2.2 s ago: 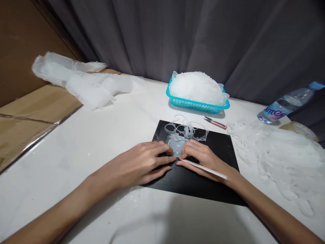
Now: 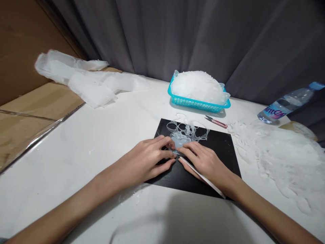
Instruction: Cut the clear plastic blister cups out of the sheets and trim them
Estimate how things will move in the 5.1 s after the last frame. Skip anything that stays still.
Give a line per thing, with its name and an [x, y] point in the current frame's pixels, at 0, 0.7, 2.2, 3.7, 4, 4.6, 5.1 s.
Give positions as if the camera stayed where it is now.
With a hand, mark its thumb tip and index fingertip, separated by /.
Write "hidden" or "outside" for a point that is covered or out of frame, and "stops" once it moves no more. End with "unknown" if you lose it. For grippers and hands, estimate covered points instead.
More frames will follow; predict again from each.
white-handled craft knife: [202, 176] [204, 175] [242, 124] [191, 160] [190, 158] [194, 152] [199, 155]
clear plastic blister cup: [180, 142] [179, 138] [197, 120] [172, 143] [173, 145] [165, 149] [170, 155]
tangled clear plastic trimmings: [188, 129] [188, 129] [185, 138] [187, 132] [187, 133] [188, 136] [189, 133]
left hand: [174, 159]/[173, 162] [181, 148]/[179, 153] [173, 149]/[162, 151] [181, 140]/[173, 143] [183, 150]/[173, 140] [172, 162]/[172, 151] [181, 151]/[177, 152]
right hand: [181, 158]/[178, 152] [185, 154]/[179, 146] [213, 119]/[212, 113] [176, 161]/[181, 153] [184, 159]/[187, 161] [195, 150]/[194, 151] [182, 156]/[182, 154]

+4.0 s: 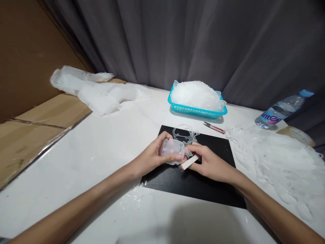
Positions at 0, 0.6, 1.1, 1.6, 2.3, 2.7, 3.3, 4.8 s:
white-handled craft knife: [189, 163] [194, 158] [197, 160] [192, 171] [197, 152] [263, 133] [281, 120] [204, 149]
clear plastic blister cup: [173, 150] [166, 155] [170, 160] [168, 164] [170, 158] [172, 161] [175, 161] [184, 156]
tangled clear plastic trimmings: [186, 139] [188, 141] [188, 139] [187, 141] [190, 142] [241, 136] hidden hidden
left hand: [182, 156]/[173, 146] [172, 167]/[173, 156] [180, 157]/[177, 157] [184, 161]/[175, 166] [176, 150]/[178, 154] [178, 151]/[180, 158] [178, 148]/[177, 159] [168, 131]/[187, 149]
right hand: [184, 164]/[187, 166] [195, 156]/[193, 156] [182, 161]/[182, 160] [179, 164]/[184, 170] [193, 148]/[190, 133] [244, 129]/[241, 133] [269, 124]/[263, 120] [193, 149]/[193, 153]

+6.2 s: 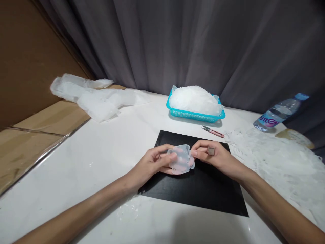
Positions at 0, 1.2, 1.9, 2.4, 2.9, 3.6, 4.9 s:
white-handled craft knife: [210, 151] [218, 154] [205, 169] [196, 176] [183, 178] hidden [181, 133]
clear plastic blister cup: [181, 159] [179, 160] [180, 157] [177, 158] [165, 159] hidden hidden
left hand: [178, 155]/[184, 154] [181, 161]/[182, 154] [179, 158]/[181, 155] [172, 143]/[179, 155] [161, 149]/[165, 154] [165, 154]/[169, 155] [169, 161]/[170, 169]
right hand: [191, 152]/[192, 158] [191, 158]/[191, 156] [192, 155]/[186, 147] [191, 157]/[188, 145] [178, 158]/[176, 156] [212, 97]/[212, 103] [180, 126]/[183, 113]

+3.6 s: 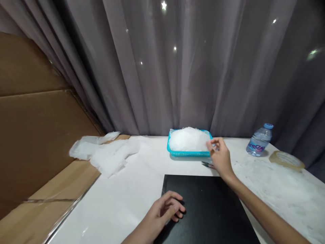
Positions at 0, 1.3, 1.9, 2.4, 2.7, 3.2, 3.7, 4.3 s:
white-handled craft knife: hidden [189, 175] [191, 199] [192, 199] [193, 201] [195, 208] [197, 215] [197, 219]
clear molded blister sheet: [109, 159] [109, 159] [109, 158] [101, 164] [112, 167] [159, 189] [159, 195] [158, 205]
long translucent plastic strip: [130, 147] [130, 147] [130, 147] [122, 154] [126, 154] [128, 163] [131, 158] [130, 161]
left hand: [179, 203]/[182, 202] [184, 210]/[186, 220] [119, 169]/[113, 162] [79, 171]/[87, 178] [106, 175]/[109, 176] [188, 214]/[176, 212] [150, 178]/[145, 176] [130, 177]/[126, 168]
right hand: [207, 141]/[208, 145] [187, 168]/[187, 155] [190, 185]/[189, 184] [191, 186]/[190, 187] [190, 189]/[189, 186] [191, 197]/[181, 185] [192, 196]/[187, 194] [189, 202]/[187, 200]

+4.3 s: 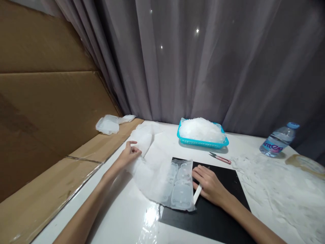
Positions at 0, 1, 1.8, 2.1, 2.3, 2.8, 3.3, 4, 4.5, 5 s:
white-handled craft knife: [198, 194] [201, 191] [200, 189] [200, 189] [201, 188] [201, 189] [203, 185] [210, 170] [215, 161] [199, 176]
clear molded blister sheet: [164, 180] [162, 180] [161, 180] [158, 181] [159, 181] [158, 184] [157, 182] [163, 167] [172, 189] [175, 199]
long translucent plastic strip: [142, 139] [125, 133] [116, 143] [117, 143] [116, 143] [121, 143] stops
left hand: [141, 152]/[139, 145] [95, 136]/[87, 139] [136, 146]/[134, 145] [137, 147]/[133, 148] [132, 143]/[131, 146] [160, 172]/[163, 164] [162, 164]/[161, 168] [156, 150]/[159, 150] [185, 219]/[189, 227] [165, 159]/[163, 160]
right hand: [192, 179]/[190, 178] [200, 176]/[190, 164] [199, 174]/[188, 163] [198, 174]/[188, 164] [199, 175]/[190, 167] [201, 182]/[190, 176] [199, 174]/[193, 172] [203, 164]/[194, 163] [208, 162]/[207, 168] [196, 178]/[197, 178]

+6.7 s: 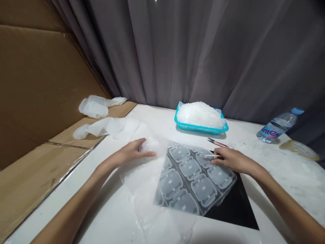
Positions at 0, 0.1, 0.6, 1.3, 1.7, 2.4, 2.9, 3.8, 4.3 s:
white-handled craft knife: [212, 157] [217, 161] [210, 148] [230, 165] stops
clear molded blister sheet: [178, 184] [182, 183] [183, 185] [183, 185] [181, 186] [180, 190] [181, 185] [180, 176] [180, 177]
pink thread snips: [218, 144] [218, 144] [218, 144] [218, 144] [220, 144] [214, 170] [217, 182] [222, 208] [211, 216]
left hand: [155, 153]/[149, 146] [158, 151]/[153, 148] [163, 147]/[165, 142] [161, 141]/[160, 143] [161, 139]/[159, 139] [171, 152]/[167, 152] [187, 228]/[185, 228] [177, 198]/[177, 200] [183, 201]/[177, 202]
right hand: [213, 161]/[219, 161] [219, 167]/[224, 166] [205, 147]/[210, 149] [222, 150]/[229, 154] [222, 144]/[225, 145] [223, 158]/[219, 159] [215, 167]/[210, 175] [211, 201]/[208, 193] [203, 220]/[200, 205]

